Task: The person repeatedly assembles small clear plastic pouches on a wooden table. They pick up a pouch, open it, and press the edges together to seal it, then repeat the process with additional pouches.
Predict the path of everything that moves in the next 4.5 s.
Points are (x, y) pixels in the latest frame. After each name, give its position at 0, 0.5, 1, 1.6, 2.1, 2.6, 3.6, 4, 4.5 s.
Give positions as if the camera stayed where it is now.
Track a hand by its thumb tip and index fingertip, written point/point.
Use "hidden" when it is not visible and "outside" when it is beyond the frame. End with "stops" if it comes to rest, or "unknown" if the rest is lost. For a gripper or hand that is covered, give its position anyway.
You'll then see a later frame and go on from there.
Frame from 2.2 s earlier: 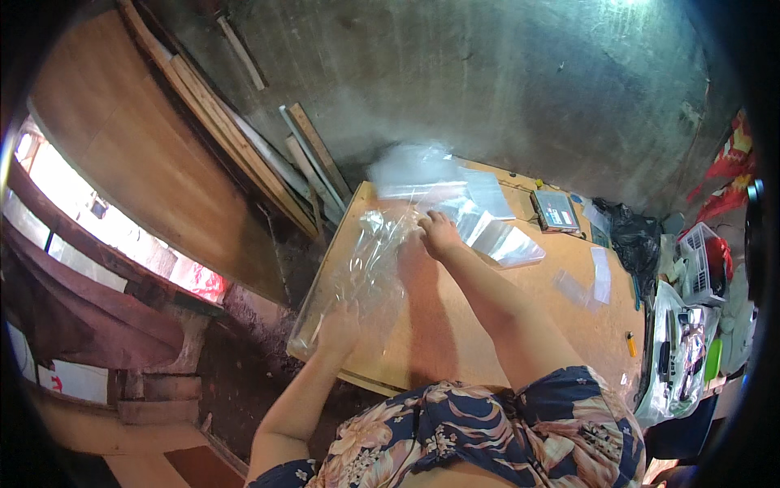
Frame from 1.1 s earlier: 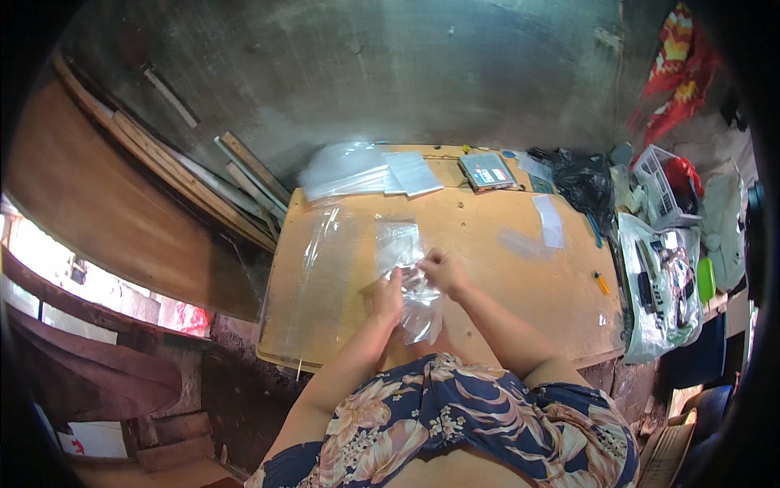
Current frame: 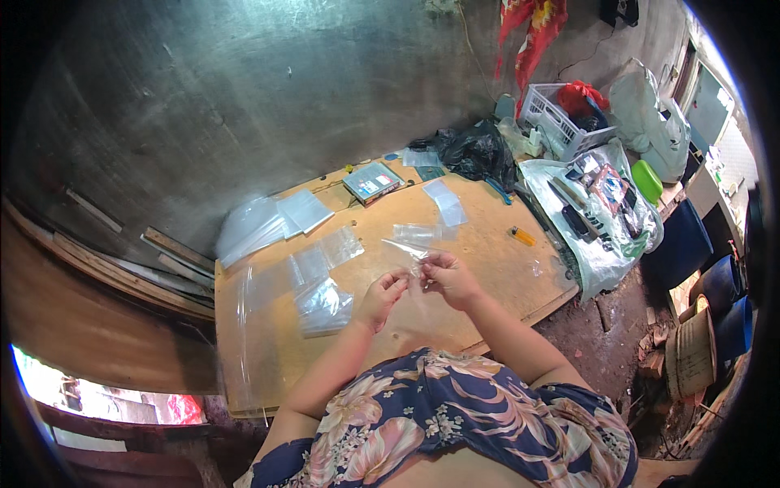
clear plastic pouch sheet: (411, 259) (417, 260) (402, 270) (410, 303) (416, 318) (406, 311) (407, 300) (414, 299) (397, 295)
left hand: (403, 279)/(409, 273) (408, 283)/(406, 284) (415, 290)/(410, 281) (379, 281)/(374, 266) (387, 308)/(399, 286) (420, 323)/(416, 309) (391, 355)/(381, 314) (386, 356)/(377, 313) (353, 319)/(334, 300)
right hand: (423, 266)/(419, 262) (432, 256)/(429, 244) (429, 264)/(439, 247) (457, 271)/(457, 276) (442, 285)/(444, 282) (439, 320)/(444, 327) (428, 254)/(427, 234) (459, 284)/(465, 261) (426, 258)/(421, 253)

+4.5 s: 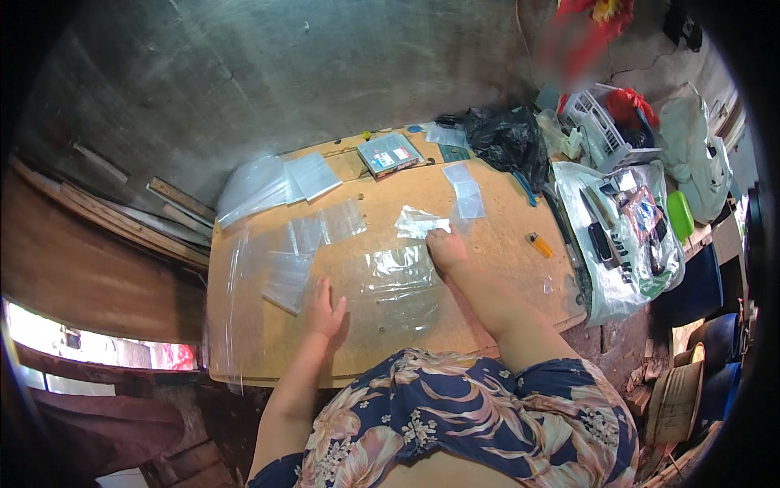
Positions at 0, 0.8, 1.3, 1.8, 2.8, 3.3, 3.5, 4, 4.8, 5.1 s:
clear plastic pouch sheet: (396, 281) (419, 283) (426, 278) (427, 278) (442, 282) (436, 282) (435, 279) (432, 280) (431, 281) (416, 284)
small dark blade: hidden hidden hidden (497, 267) (576, 301) (539, 291) (522, 287) (476, 274) (512, 271) (526, 298)
left hand: (344, 300)/(327, 277) (456, 277)/(458, 283) (464, 282)/(452, 292) (465, 286)/(466, 266) (468, 292)/(467, 269) (469, 292)/(468, 268) (470, 292)/(468, 269) (470, 292)/(469, 268) (464, 299)/(460, 270) (410, 344)/(404, 312)
right hand: (433, 246)/(429, 240) (483, 301)/(478, 292) (480, 280)/(480, 280) (490, 269)/(493, 271) (568, 301)/(579, 299) (582, 292)/(583, 294) (535, 274)/(533, 273) (480, 277)/(482, 276) (515, 270)/(513, 273) (528, 296)/(526, 295)

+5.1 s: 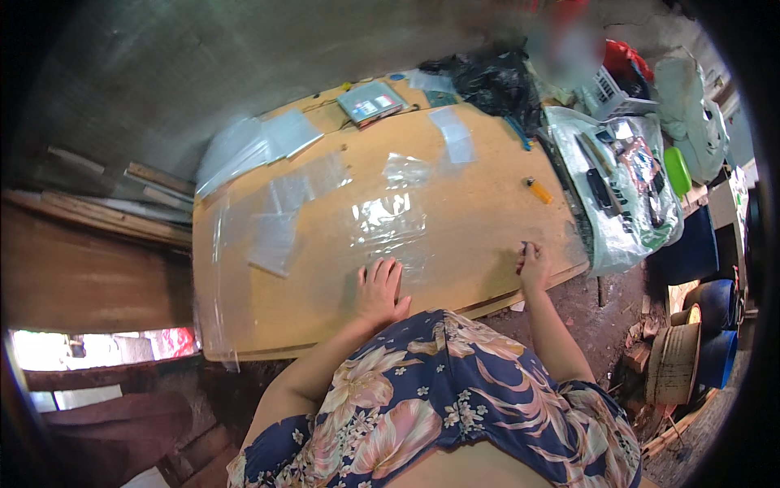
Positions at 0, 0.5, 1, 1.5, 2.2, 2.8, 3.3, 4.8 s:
clear plastic pouch sheet: (408, 235) (368, 247) (365, 248) (361, 248) (355, 246) (358, 246) (369, 246) (387, 240)
small dark blade: (525, 246) (536, 243) (540, 246) (397, 231) (330, 260) (330, 259) (501, 234) hidden
left hand: (407, 299)/(398, 265) (336, 312)/(336, 282) (320, 306)/(320, 278) (307, 299)/(312, 274) (307, 299)/(311, 276) (308, 298)/(309, 277) (320, 293)/(324, 261) (371, 309)/(364, 275)
right hand: (527, 245)/(525, 243) (534, 244)/(539, 240) (536, 246)/(539, 243) (400, 237)/(399, 231) (336, 262)/(337, 258) (337, 258)/(337, 253) (501, 235)/(503, 232) (442, 282)/(435, 262)

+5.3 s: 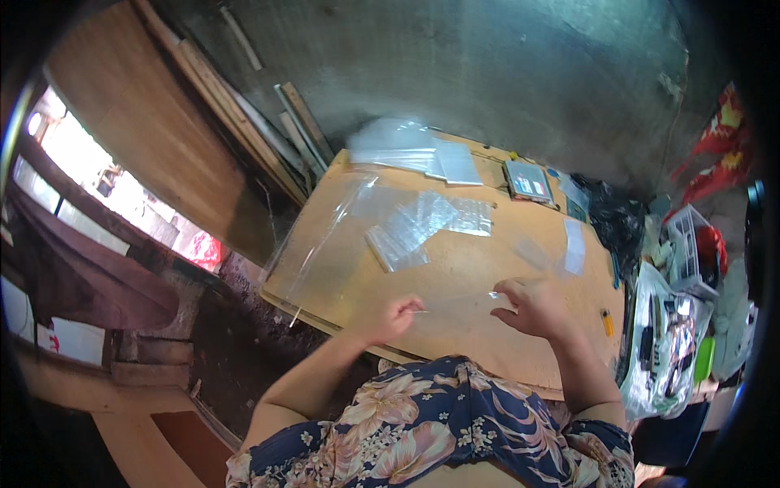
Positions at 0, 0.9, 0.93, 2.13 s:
clear plastic pouch sheet: (457, 311) (344, 232) (351, 236) (343, 232)
left hand: (408, 316)/(415, 314) (323, 289)/(324, 264) (328, 291)/(326, 265) (393, 260)/(378, 217)
right hand: (502, 302)/(500, 297) (403, 213)/(414, 200) (408, 220)/(419, 206) (511, 243)/(513, 227)

